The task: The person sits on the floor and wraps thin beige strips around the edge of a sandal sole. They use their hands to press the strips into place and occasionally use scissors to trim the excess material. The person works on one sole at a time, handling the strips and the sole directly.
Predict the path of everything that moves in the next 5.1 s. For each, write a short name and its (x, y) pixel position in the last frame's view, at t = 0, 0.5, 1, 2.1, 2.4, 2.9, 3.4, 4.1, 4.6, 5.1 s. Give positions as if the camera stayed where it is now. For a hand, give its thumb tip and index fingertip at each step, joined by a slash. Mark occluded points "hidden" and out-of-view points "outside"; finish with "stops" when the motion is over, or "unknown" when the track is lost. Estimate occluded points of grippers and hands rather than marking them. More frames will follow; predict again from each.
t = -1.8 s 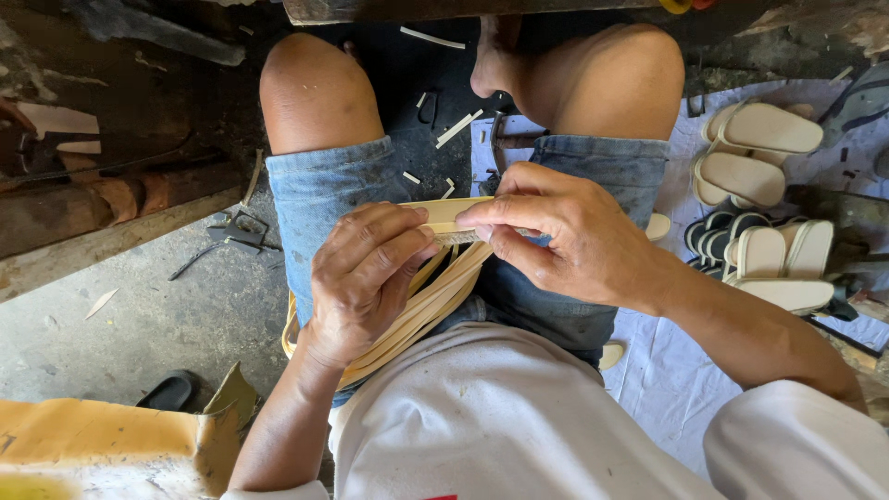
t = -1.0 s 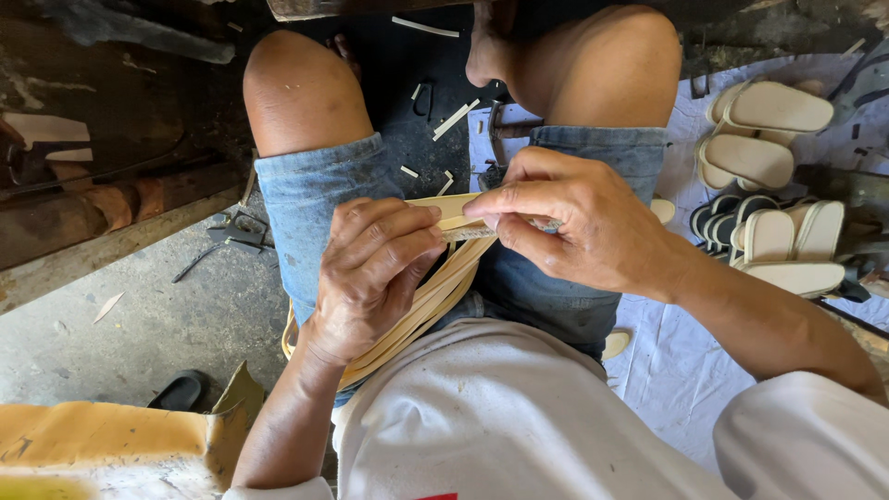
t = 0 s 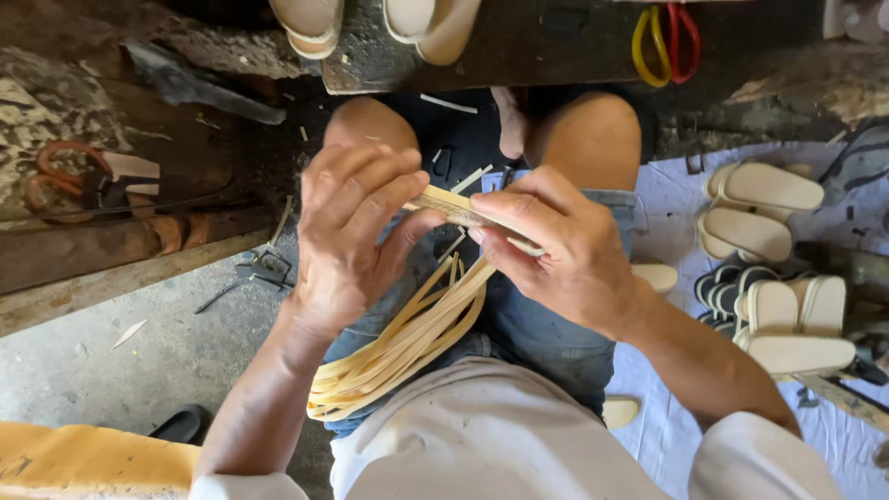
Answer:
beige sandal sole: (442, 206) (455, 228) (454, 225) (468, 233) (476, 235) stops
thin beige edging strip: (447, 206) (458, 232) (458, 230) (482, 242) (488, 243) (494, 256) (505, 253) (503, 254) (507, 255) (510, 254)
left hand: (441, 215)/(426, 179) (448, 243)/(448, 226) (447, 242)/(443, 234) (471, 252)/(473, 245) (475, 253)/(474, 247) (493, 268)/(492, 260) (498, 265)/(495, 254) (497, 264)/(498, 257) (507, 267)/(508, 264) (519, 271)/(521, 266)
right hand: (485, 226)/(479, 200) (469, 249)/(461, 225) (493, 235)/(465, 221) (514, 250)/(488, 235) (523, 250)/(496, 236) (526, 262)/(503, 248) (538, 265)/(515, 250) (540, 264)/(511, 251) (547, 265)/(525, 251) (553, 270)/(534, 253)

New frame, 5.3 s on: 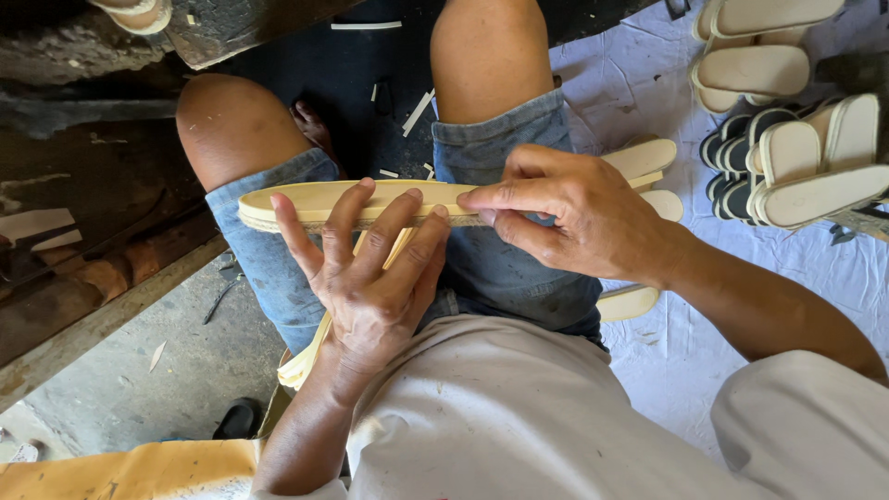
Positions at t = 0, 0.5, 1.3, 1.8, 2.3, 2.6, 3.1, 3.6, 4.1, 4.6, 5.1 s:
beige sandal sole: (381, 203) (378, 202) (347, 210) (398, 210) (412, 198) (406, 192) (411, 192) (412, 191) (415, 189) (415, 194) (399, 199)
thin beige edging strip: (428, 211) (412, 205) (358, 207) (456, 219) (499, 198) (492, 190) (500, 193) (506, 191) (514, 192) stops
left hand: (440, 227)/(442, 218) (416, 228)/(408, 210) (293, 232)/(282, 205) (442, 233)/(432, 206) (500, 207)/(485, 182) (492, 208)/(480, 198) (473, 213)/(493, 204) (475, 208)/(500, 194) (485, 213)/(504, 202) (490, 205)/(507, 198) (499, 214)/(506, 207)
right hand: (494, 214)/(460, 202) (459, 215)/(457, 205) (457, 216)/(457, 212) (520, 213)/(525, 186) (530, 205)/(521, 184) (541, 188)/(509, 175) (542, 190)/(512, 182) (538, 189)/(514, 182) (544, 190)/(526, 186) (535, 197)/(525, 191) (538, 205)/(534, 182)

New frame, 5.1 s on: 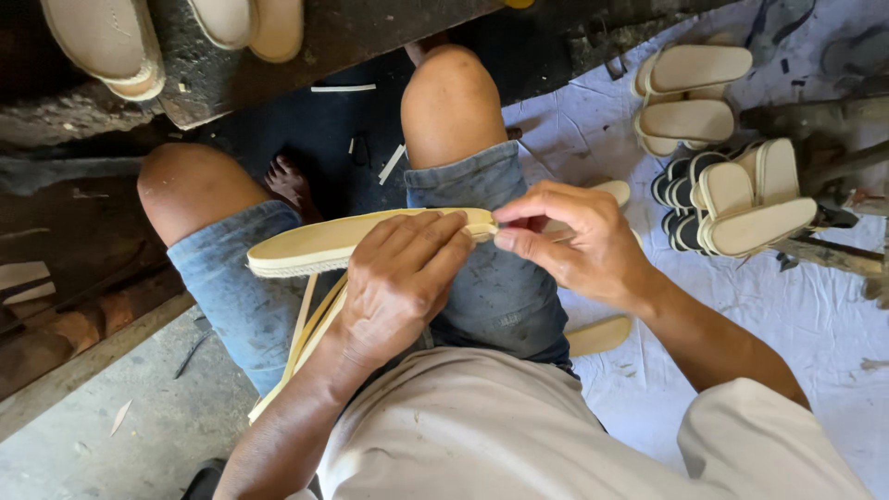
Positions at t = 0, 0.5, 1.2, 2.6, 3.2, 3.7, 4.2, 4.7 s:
beige sandal sole: (372, 236) (377, 223) (385, 218) (386, 222) (386, 223) (297, 252) (172, 240) (159, 247)
thin beige edging strip: (478, 229) (480, 227) (482, 217) (469, 227) (478, 225) (386, 237) (258, 253) (237, 263)
left hand: (461, 246)/(469, 240) (467, 247)/(469, 241) (475, 232)/(475, 211) (452, 244)/(470, 233) (461, 243)/(470, 230) (401, 276)/(371, 223) (258, 299)/(224, 245) (248, 308)/(208, 254)
right hand: (497, 238)/(492, 218) (501, 231)/(491, 221) (507, 206)/(489, 206) (516, 211)/(483, 218) (506, 219)/(490, 217) (427, 236)/(411, 211) (316, 244)/(290, 219) (283, 257)/(265, 240)

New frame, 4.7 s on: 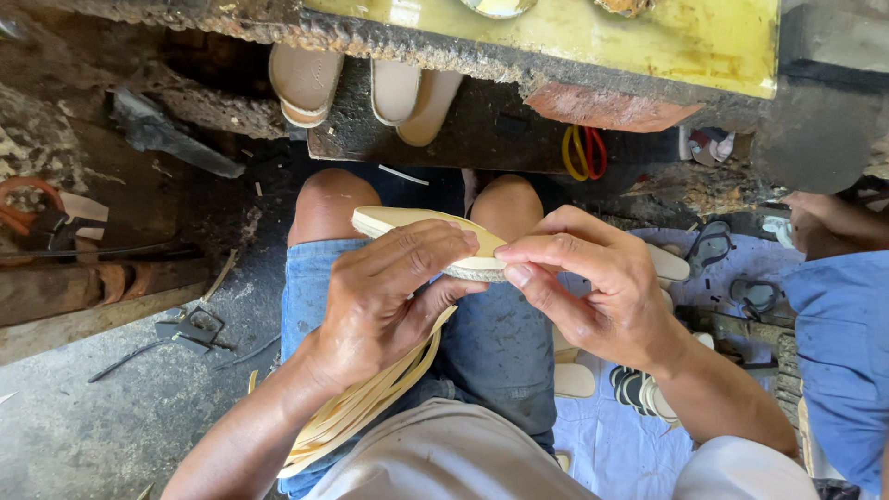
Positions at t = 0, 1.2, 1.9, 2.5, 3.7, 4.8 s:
beige sandal sole: (433, 236) (500, 290) (513, 302) (506, 296) (471, 284) (352, 299)
thin beige edging strip: (483, 264) (510, 296) (518, 307) (514, 299) (485, 282) (349, 295)
left hand: (484, 294)/(474, 251) (501, 327)/(502, 282) (501, 333)/(510, 296) (481, 333)/(503, 308) (471, 320)/(459, 267) (350, 307)/(345, 280)
right hand: (515, 270)/(500, 257) (537, 319)/(532, 289) (559, 322)/(529, 291) (537, 312)/(516, 291) (491, 308)/(502, 248) (366, 294)/(355, 290)

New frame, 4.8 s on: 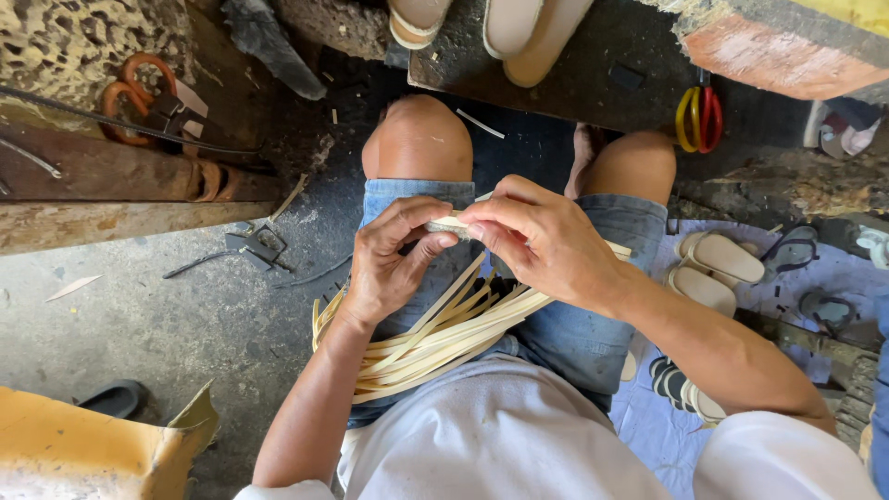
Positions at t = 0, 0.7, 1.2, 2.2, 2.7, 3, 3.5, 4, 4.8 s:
beige sandal sole: (456, 226) (464, 226) (465, 228) (526, 245) (635, 237) (641, 240) (710, 242) (711, 231) (719, 230)
thin beige edging strip: (453, 222) (460, 222) (461, 228) (515, 245) (616, 235) (618, 243) (688, 267) (688, 258) (693, 265)
scissors with red and yellow handles: (700, 104) (700, 104) (700, 104) (700, 104) (693, 115) (713, 138) (757, 349) (663, 390) (658, 377)
left hand: (451, 235)/(449, 207) (451, 235)/(450, 222) (462, 246)/(455, 216) (446, 265)/(442, 237) (552, 267)/(546, 236) (558, 277)/(557, 249) (622, 299)/(634, 272) (620, 294)/(634, 269) (628, 294)/(642, 270)
right hand: (474, 223)/(461, 218) (479, 226)/(463, 223) (488, 225)/(471, 224) (657, 187)/(654, 176) (675, 126)/(695, 110) (691, 150)/(694, 152) (655, 409)/(702, 351) (687, 437)/(631, 409) (658, 410)/(619, 380)

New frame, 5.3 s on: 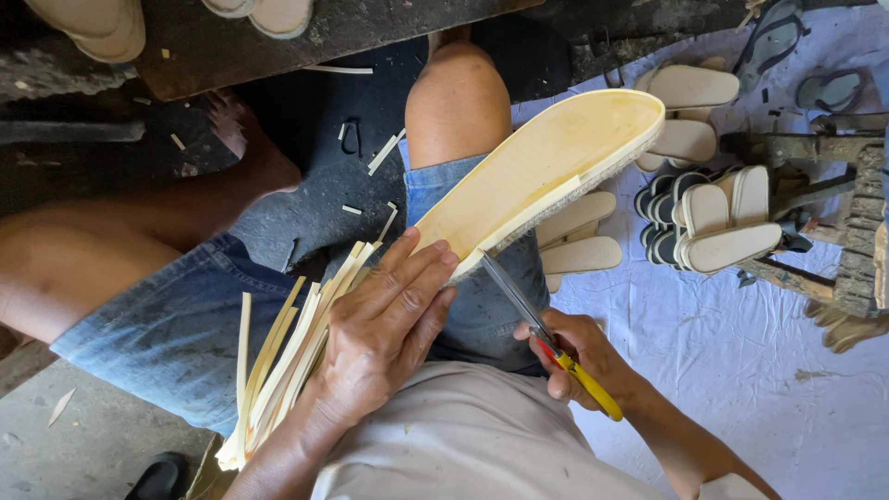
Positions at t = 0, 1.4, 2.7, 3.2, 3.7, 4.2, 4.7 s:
beige sandal sole: (533, 175) (532, 182) (165, 259) (185, 250) (206, 248) (195, 264) (162, 269)
thin beige edging strip: (517, 225) (528, 213) (183, 256) (177, 252) (237, 251) (221, 278) (185, 278)
scissors with red and yellow handles: (550, 342) (543, 342) outside outside stops
left hand: (449, 296)/(453, 263) (443, 299)/(444, 267) (157, 418)/(138, 402) (201, 385)/(161, 374) (190, 386)/(164, 375) (183, 372)/(150, 372) (120, 391)/(93, 376)
right hand: (558, 384)/(518, 341) (552, 388)/(509, 336) outside outside (422, 1)/outside unknown

